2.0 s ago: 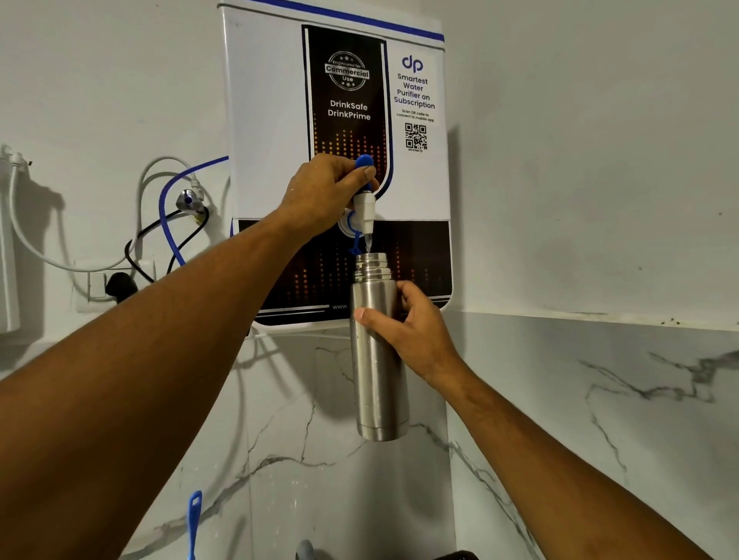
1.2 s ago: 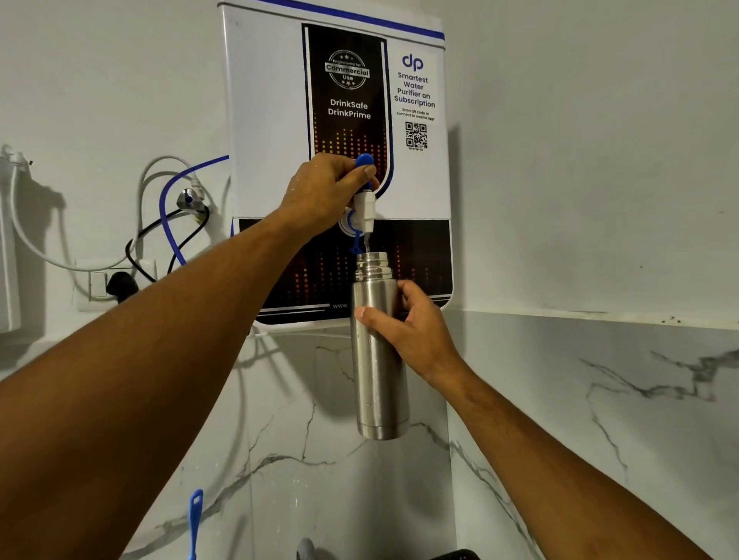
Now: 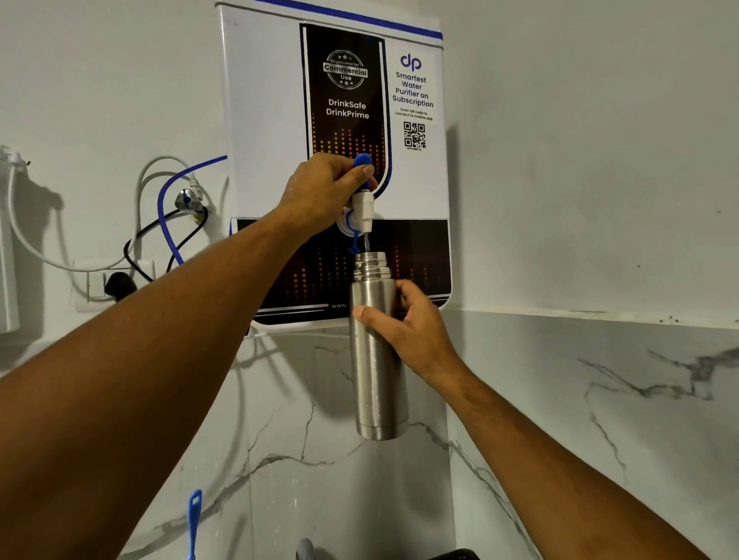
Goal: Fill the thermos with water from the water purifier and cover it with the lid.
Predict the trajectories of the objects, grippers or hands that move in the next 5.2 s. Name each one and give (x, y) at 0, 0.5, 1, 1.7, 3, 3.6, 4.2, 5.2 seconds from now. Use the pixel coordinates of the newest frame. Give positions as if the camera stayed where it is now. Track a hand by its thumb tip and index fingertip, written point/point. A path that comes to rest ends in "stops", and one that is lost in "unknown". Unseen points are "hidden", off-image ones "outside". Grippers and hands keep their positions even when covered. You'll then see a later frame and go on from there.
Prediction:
stainless steel thermos: (376, 348) (377, 347) (378, 348) (377, 349) (377, 350) (373, 389) outside outside
left hand: (369, 164)/(371, 184) (369, 164)/(370, 184) (369, 164)/(370, 184) (369, 163)/(372, 184) (369, 164)/(371, 184) (358, 229)/(353, 194) outside outside
right hand: (359, 307)/(377, 284) (358, 308)/(377, 285) (358, 308)/(376, 285) (358, 309)/(376, 285) (359, 310)/(376, 287) (352, 350)/(369, 326) outside outside

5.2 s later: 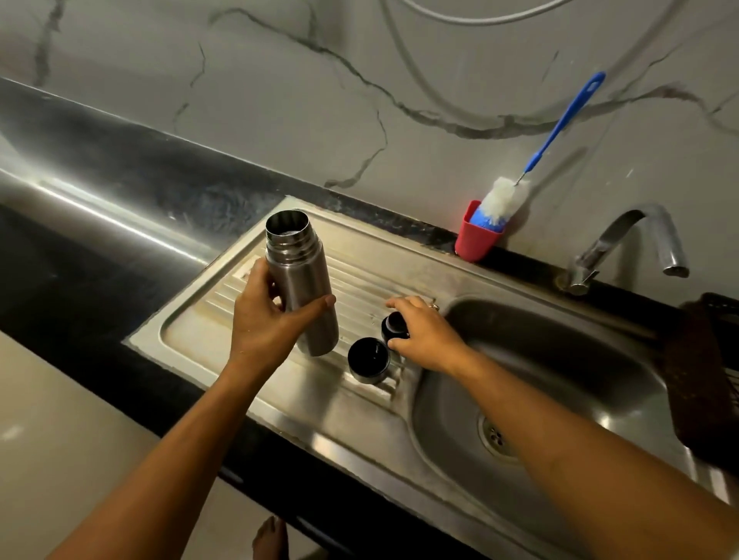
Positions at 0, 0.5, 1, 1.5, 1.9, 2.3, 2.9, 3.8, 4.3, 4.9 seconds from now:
stainless steel thermos: (304, 285) (329, 253) (529, 292) (578, 368) (578, 371) (570, 370) (573, 372) (589, 386) (593, 383) (585, 378)
black thermos stopper: (396, 328) (429, 274) outside (699, 309) (687, 313) (681, 316) (681, 310) (683, 308) (684, 303) (666, 293)
left hand: (329, 301)/(296, 260) (364, 273)/(321, 220) (570, 313)/(552, 246) (613, 393)/(611, 308) (613, 393)/(609, 317) (598, 390)/(600, 321) (604, 390)/(608, 320) (623, 402)/(623, 334) (650, 402)/(623, 329) (647, 396)/(621, 321)
right hand: (390, 342)/(387, 305) (408, 296)/(420, 255) (699, 193)/(721, 100) (680, 344)/(639, 278) (625, 307)/(672, 299) (650, 334)/(648, 293) (641, 330)/(632, 292) (634, 307)/(642, 288) (609, 267)/(635, 277) (594, 288)/(617, 274)

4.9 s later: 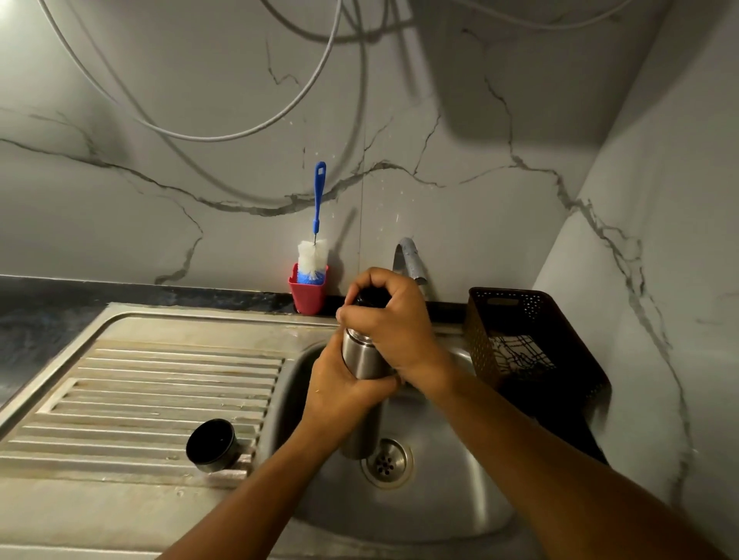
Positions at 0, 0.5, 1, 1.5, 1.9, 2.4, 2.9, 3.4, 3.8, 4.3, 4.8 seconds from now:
stainless steel thermos: (365, 382) (319, 364) (136, 368) (122, 409) (291, 374) (373, 375) (364, 378) (370, 389) stops
black thermos stopper: (372, 301) (323, 298) (113, 298) (100, 337) (290, 303) hidden hidden hidden hidden hidden hidden
steel cup lid with black interior: (214, 446) (214, 446) (214, 446) (210, 415) (343, 297) (387, 319) (376, 324) (388, 332) (388, 327) stops
left hand: (406, 379)/(376, 329) (366, 359)/(327, 308) (187, 349)/(133, 324) (170, 384)/(124, 358) (331, 365)/(297, 330) (416, 378)/(387, 326) (406, 379)/(377, 328) (412, 387)/(383, 332) (414, 384)/(383, 331) stops
right hand: (339, 312)/(344, 298) (281, 287)/(302, 272) (212, 441)/(225, 397) (213, 440)/(224, 390) (343, 315)/(355, 267) (401, 335)/(363, 295) (355, 310)/(356, 276) (355, 324)/(390, 309) (353, 315)/(400, 307) (348, 314)/(402, 310) (349, 326)/(397, 308)

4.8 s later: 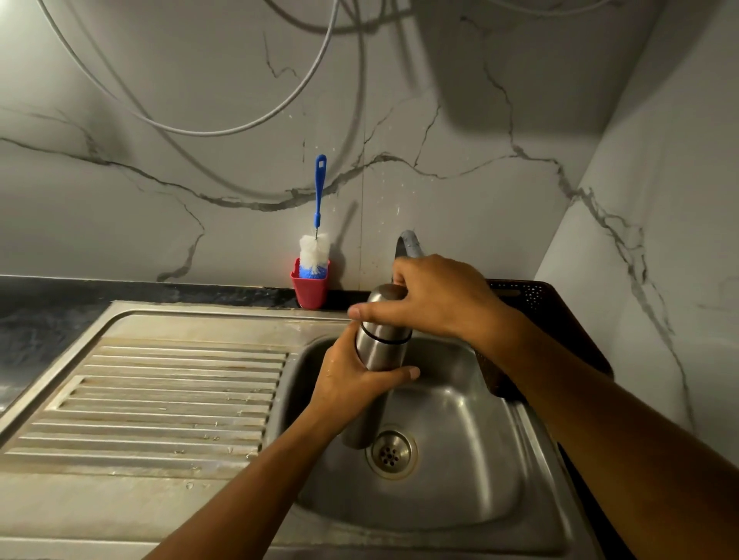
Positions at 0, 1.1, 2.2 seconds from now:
stainless steel thermos: (374, 375) (372, 384) (168, 359)
steel cup lid with black interior: (387, 313) (370, 309) (151, 310)
left hand: (415, 370)/(384, 321) (399, 379)/(382, 334) (198, 346)/(162, 327)
right hand: (352, 318)/(400, 300) (337, 306)/(335, 284) (116, 326)/(146, 289)

